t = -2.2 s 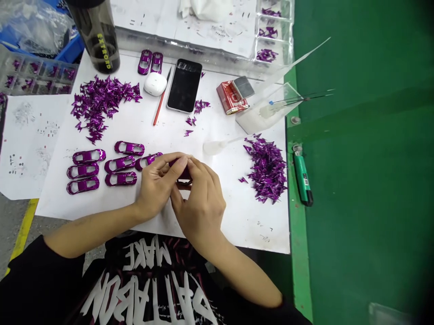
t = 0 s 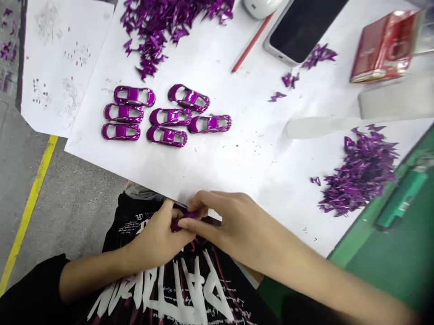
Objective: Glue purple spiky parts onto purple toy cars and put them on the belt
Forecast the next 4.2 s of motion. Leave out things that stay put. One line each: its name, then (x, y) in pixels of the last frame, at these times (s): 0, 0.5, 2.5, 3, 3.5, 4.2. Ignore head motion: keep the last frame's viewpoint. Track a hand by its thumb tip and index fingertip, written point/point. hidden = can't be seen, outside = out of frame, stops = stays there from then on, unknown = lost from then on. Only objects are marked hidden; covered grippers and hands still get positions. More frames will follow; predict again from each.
purple toy car body: (184, 219) (264, 226) (296, 141) (294, 141) (290, 137) (280, 107)
white glue bottle with long nozzle: (312, 127) (312, 127) hidden hidden (400, 122) (344, 122)
left hand: (200, 227)/(189, 215) (279, 215)/(262, 187) (361, 166)/(321, 125) (358, 166)/(321, 127) (337, 133)/(316, 115) (321, 70)/(308, 75)
right hand: (183, 214)/(191, 217) (276, 230)/(278, 200) unknown

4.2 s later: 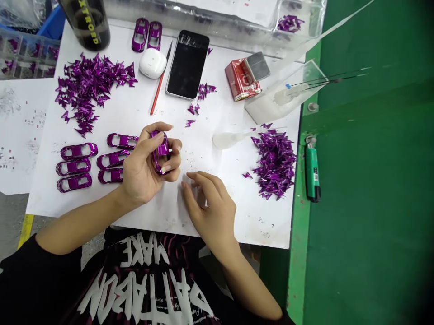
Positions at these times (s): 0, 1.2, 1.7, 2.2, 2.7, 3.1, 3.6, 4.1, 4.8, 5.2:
purple toy car body: (160, 152) (182, 169) (186, 177) (190, 176) (187, 174) (176, 163) (189, 167) (189, 169) (186, 166) (184, 173)
small purple spiky part: hidden hidden hidden (128, 83) (131, 93) (199, 159) (197, 165) (194, 169) hidden hidden
left hand: (166, 132)/(168, 130) (198, 173)/(193, 148) (202, 187)/(201, 174) (202, 190)/(205, 168) (201, 186)/(203, 164) (197, 158)/(186, 140) (203, 178)/(205, 154) (198, 180)/(206, 143) (201, 176)/(198, 158) (188, 177)/(191, 170)
right hand: (186, 184)/(188, 176) (404, 221)/outside (143, 110)/(144, 113) (132, 88)/(126, 86) (136, 99)/(131, 95) (199, 166)/(200, 156) (203, 175)/(203, 162) (197, 177)/(196, 168) (360, 107)/(350, 104) (334, 70)/(339, 64)

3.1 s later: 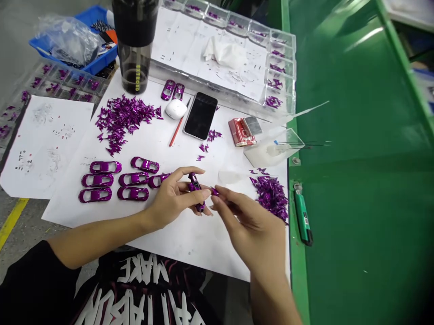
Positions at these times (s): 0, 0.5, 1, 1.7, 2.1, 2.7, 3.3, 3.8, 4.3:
purple toy car body: (196, 191) (204, 196) (204, 198) (201, 195) (197, 201) (198, 202) (197, 201) (198, 201) (203, 208)
thin metal needle: hidden hidden hidden hidden (303, 145) (270, 168) (228, 198) (227, 196) (402, 194)
small purple spiky part: (214, 191) (211, 196) (208, 199) hidden hidden hidden hidden hidden hidden
left hand: (219, 192)/(203, 174) (217, 209)/(218, 188) (211, 210)/(219, 179) (214, 207)/(211, 190) (199, 205)/(204, 200) (194, 203)/(200, 200) (196, 203)/(201, 198) (204, 208)/(202, 201) (210, 215)/(213, 210)
right hand: (214, 198)/(215, 189) (216, 206)/(216, 194) (210, 207)/(211, 199) (331, 174)/(325, 171) (311, 143)/(314, 139) unknown

